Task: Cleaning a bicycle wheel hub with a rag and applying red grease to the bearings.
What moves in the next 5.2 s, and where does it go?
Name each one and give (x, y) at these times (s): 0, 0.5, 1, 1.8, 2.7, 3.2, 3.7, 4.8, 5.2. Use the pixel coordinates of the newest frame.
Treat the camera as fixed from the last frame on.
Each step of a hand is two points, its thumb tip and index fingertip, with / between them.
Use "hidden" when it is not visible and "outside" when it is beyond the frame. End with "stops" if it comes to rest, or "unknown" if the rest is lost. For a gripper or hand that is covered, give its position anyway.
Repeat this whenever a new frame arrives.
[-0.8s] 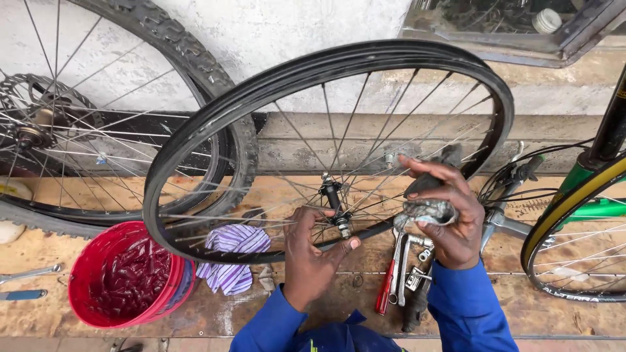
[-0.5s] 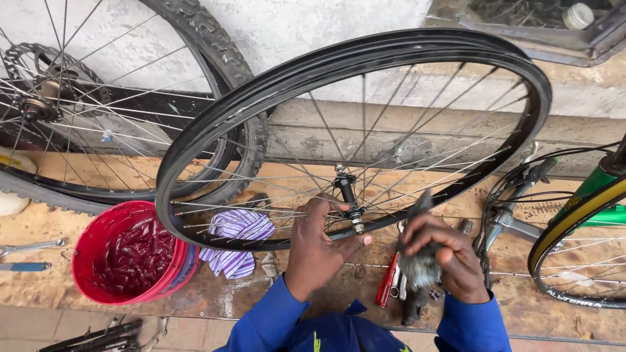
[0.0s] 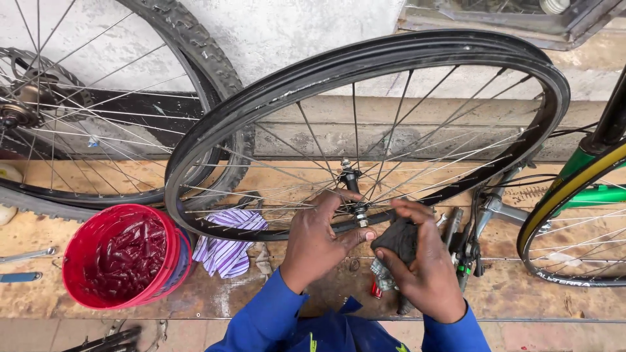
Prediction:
black tireless bicycle wheel: (354, 164) (347, 160) (348, 158) (353, 157) (346, 164) (351, 169) (342, 175) (332, 157) (327, 157)
dirty grey checked rag: (394, 249) (403, 244) (386, 213) (379, 226) (405, 221) (364, 254) (366, 255) (391, 228) (377, 238)
left hand: (369, 232)/(357, 200) (371, 222)/(352, 195) (370, 225)/(354, 192) (372, 225)/(356, 193) (362, 229)/(344, 200) (357, 237)/(344, 207) (353, 248)/(339, 218) (342, 230)/(329, 200) (336, 216)/(322, 196)
right hand: (381, 248)/(397, 220) (394, 233)/(405, 209) (382, 200)/(385, 197) (376, 205)/(375, 202) (414, 202)/(423, 193) (355, 219)/(355, 206) (361, 222)/(366, 215) (395, 202)/(401, 195) (392, 212)/(409, 212)

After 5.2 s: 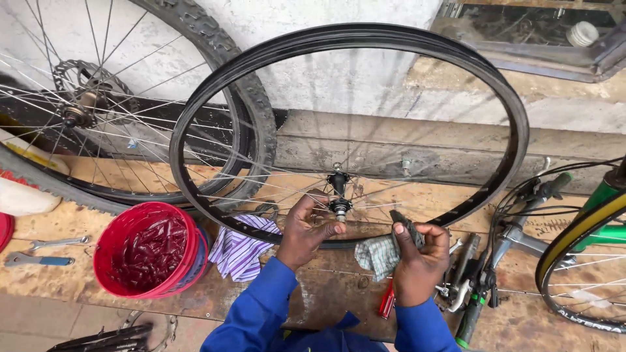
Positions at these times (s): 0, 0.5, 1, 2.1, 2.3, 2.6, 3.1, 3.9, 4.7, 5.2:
black tireless bicycle wheel: (340, 166) (346, 182) (340, 186) (333, 199) (335, 196) (344, 202) (308, 184) (358, 190) (368, 145) (359, 129)
dirty grey checked rag: (383, 250) (352, 254) (352, 260) (336, 280) (354, 275) (371, 274) (423, 278) (367, 263) (363, 268) (376, 212)
left hand: (344, 224)/(332, 203) (342, 240)/(337, 212) (345, 253)/(305, 244) (337, 253)/(328, 221) (338, 249)/(332, 230) (347, 256)/(343, 237) (315, 233)/(309, 220) (366, 250)/(354, 220) (366, 194)/(362, 166) (368, 172)/(349, 135)
right hand: (401, 225)/(417, 227) (362, 229)/(358, 214) (355, 230)/(353, 229) (342, 238)/(343, 232) (360, 235)/(360, 233) (377, 242)/(378, 235) (436, 250)/(445, 238) (371, 229)/(371, 227) (372, 249)/(370, 240) (376, 213)/(388, 188)

